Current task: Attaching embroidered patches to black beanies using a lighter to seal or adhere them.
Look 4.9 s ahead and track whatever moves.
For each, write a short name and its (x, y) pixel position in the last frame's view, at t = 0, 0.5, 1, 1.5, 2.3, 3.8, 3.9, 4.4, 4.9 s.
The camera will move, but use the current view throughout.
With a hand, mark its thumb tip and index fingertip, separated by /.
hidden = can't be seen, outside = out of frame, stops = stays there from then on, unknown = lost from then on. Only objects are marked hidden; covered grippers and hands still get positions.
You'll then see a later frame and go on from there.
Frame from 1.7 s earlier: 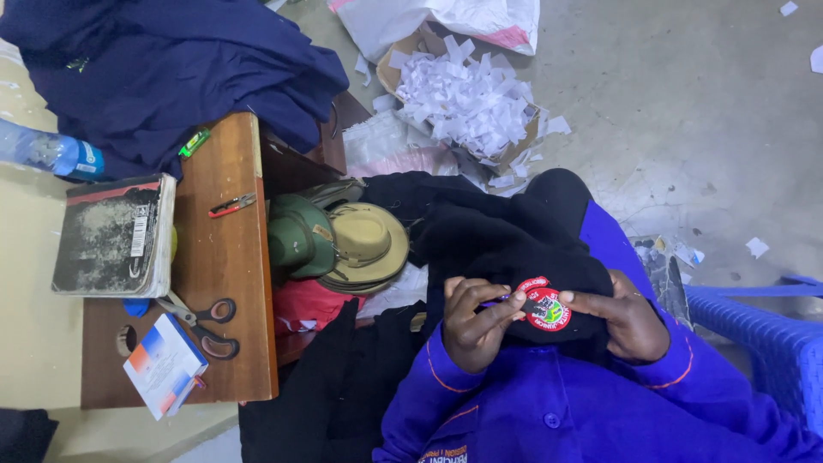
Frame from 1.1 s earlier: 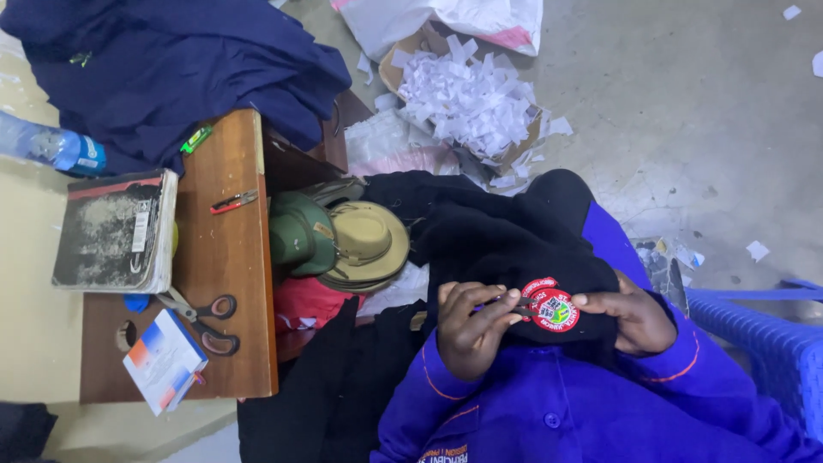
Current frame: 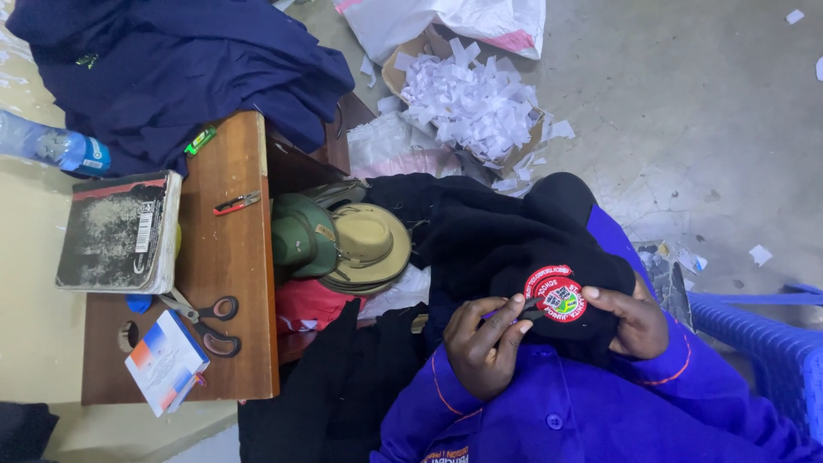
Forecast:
left hand: (527, 318)/(520, 297) (523, 312)/(512, 292) (522, 314)/(512, 295) (524, 315)/(514, 296) (520, 308)/(510, 291) (520, 325)/(527, 320) stops
right hand: (584, 289)/(570, 268) (570, 315)/(574, 283) (566, 316)/(571, 283) (574, 306)/(575, 279) (571, 302)/(561, 280) (568, 299)/(555, 282) (569, 298)/(556, 283) (572, 297)/(563, 284) (563, 303)/(556, 292)

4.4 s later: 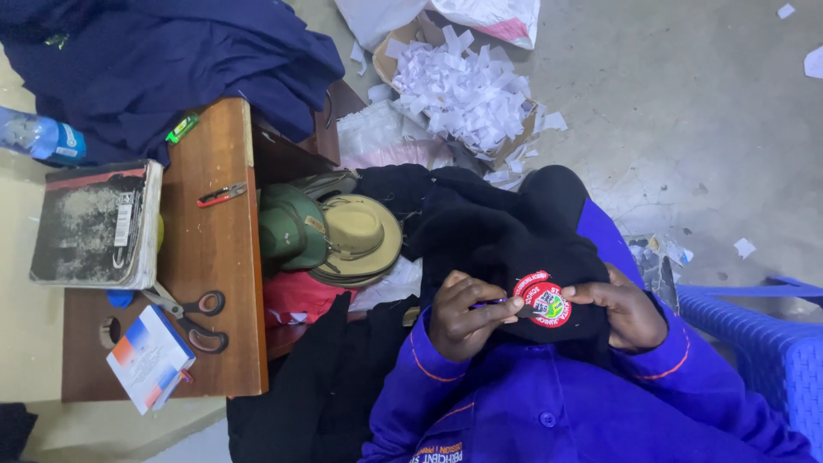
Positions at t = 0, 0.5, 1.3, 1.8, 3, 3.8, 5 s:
purple thread snips: (509, 306) (505, 306) (514, 302) (513, 300) (513, 299) hidden (494, 282)
left hand: (518, 314)/(523, 304) (517, 312)/(523, 303) (527, 316)/(530, 299) (525, 315)/(531, 299) (524, 315)/(532, 306) (521, 368)/(535, 372) (514, 284)/(507, 257)
right hand: (565, 283)/(556, 271) (556, 290)/(549, 279) (544, 288)/(547, 285) (542, 290)/(549, 290) (541, 289)/(542, 282) (556, 260)/(536, 245) (552, 285)/(538, 250)

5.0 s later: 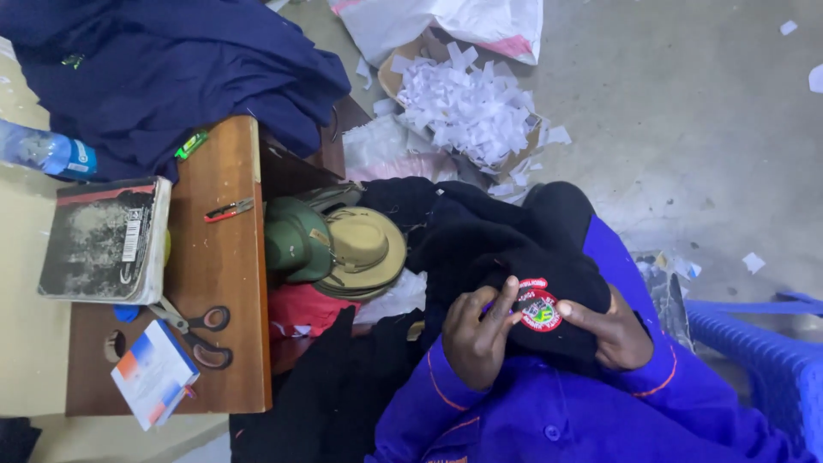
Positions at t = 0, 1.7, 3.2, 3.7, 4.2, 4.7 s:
black knit garment with red patch: (514, 277) (528, 281) (585, 305) (588, 277) (589, 313) (630, 275)
black knit garment with red patch: (396, 201) (396, 201) (396, 201) (411, 177) (421, 188) (446, 242)
left hand: (519, 310)/(512, 283) (439, 271)/(438, 241) (456, 238)/(458, 226) (456, 232)/(452, 228) (438, 181)/(437, 187) (408, 228)/(406, 226)
right hand: (557, 310)/(543, 274) (588, 311)/(562, 287) (531, 381)/(523, 320) (533, 357)/(527, 309) (524, 341)/(522, 295) (556, 292)/(550, 278)

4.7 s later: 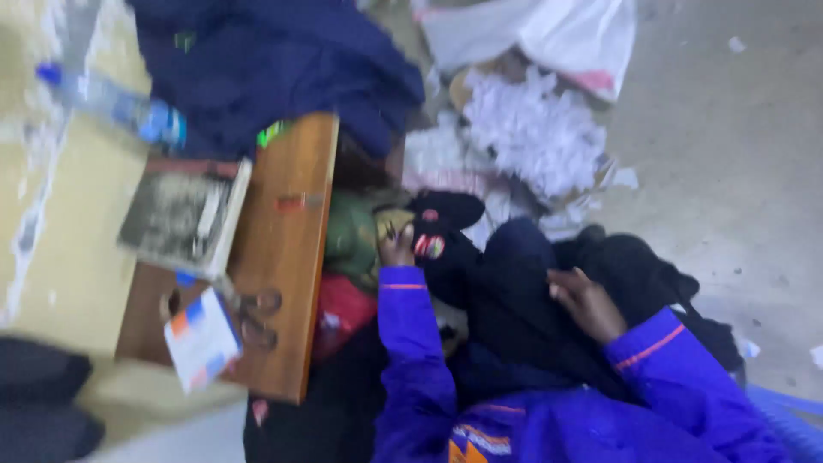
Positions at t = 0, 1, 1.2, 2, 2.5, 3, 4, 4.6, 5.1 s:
black knit garment with red patch: (617, 296) (617, 279) stops
black knit garment with red patch: (447, 251) (549, 339) (563, 329) (557, 332) (547, 325) (546, 322) (537, 318) stops
purple thread snips: hidden (494, 340) (492, 341) (502, 375) (509, 327) (536, 344) (533, 342) (530, 343) (506, 336)
left hand: (412, 237)/(410, 235) (521, 329)/(522, 311) (521, 325)/(517, 311) (533, 349)/(525, 337) (526, 313)/(512, 291) (539, 352)/(532, 337) (534, 348)/(535, 339) (538, 348)/(533, 339) (526, 338)/(517, 320)
right hand: (547, 307)/(543, 293) (567, 342)/(540, 328) (596, 320)/(579, 320) (573, 363)/(584, 338) (564, 331)/(547, 306) (574, 319)/(554, 297) (571, 319)/(554, 300) (567, 318)/(554, 304) (567, 328)/(550, 299)

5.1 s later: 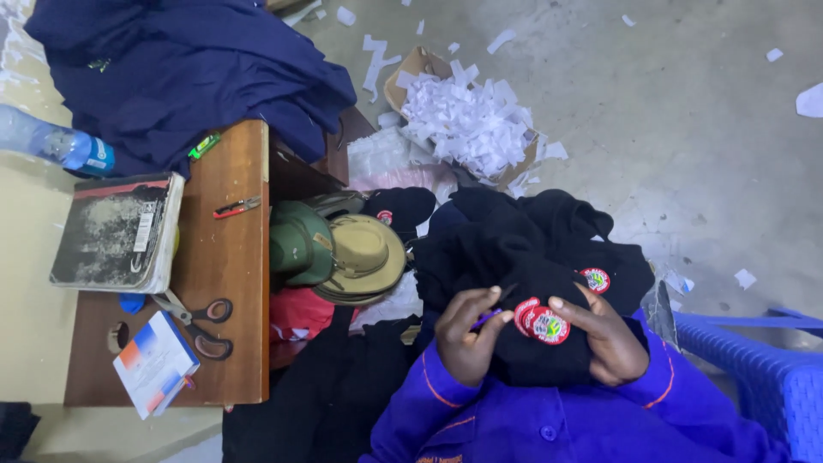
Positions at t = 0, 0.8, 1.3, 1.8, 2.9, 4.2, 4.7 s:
purple thread snips: (490, 314) (519, 316) (520, 313) (521, 317) (524, 325) (534, 327) (536, 322)
left hand: (510, 315)/(501, 297) (525, 321)/(517, 307) (523, 318)/(519, 307) (525, 319)/(524, 308) (534, 331)/(525, 309) (541, 333)/(531, 310) (539, 328)/(533, 313)

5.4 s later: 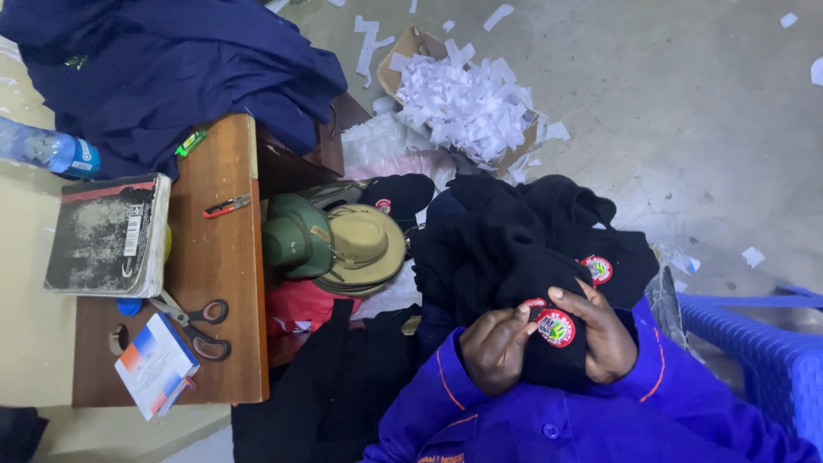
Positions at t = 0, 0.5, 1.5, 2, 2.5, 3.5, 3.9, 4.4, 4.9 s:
purple thread snips: (527, 319) (524, 317) (522, 316) (530, 313) (533, 314) (548, 330) stops
left hand: (532, 322)/(525, 310) (531, 324)/(521, 305) (520, 316)/(526, 307) (531, 314)/(532, 303) (535, 319)/(534, 305) (556, 341)/(546, 322) (556, 339)/(544, 319) (551, 333)/(540, 317) (550, 331)/(540, 319)
right hand: (550, 293)/(540, 279) (554, 288)/(534, 275) (540, 286)/(528, 285) (552, 296)/(538, 276) (549, 292)/(538, 280) (562, 278)/(564, 285) (559, 273)/(557, 266) (561, 273)/(560, 270) (559, 278)/(562, 275)

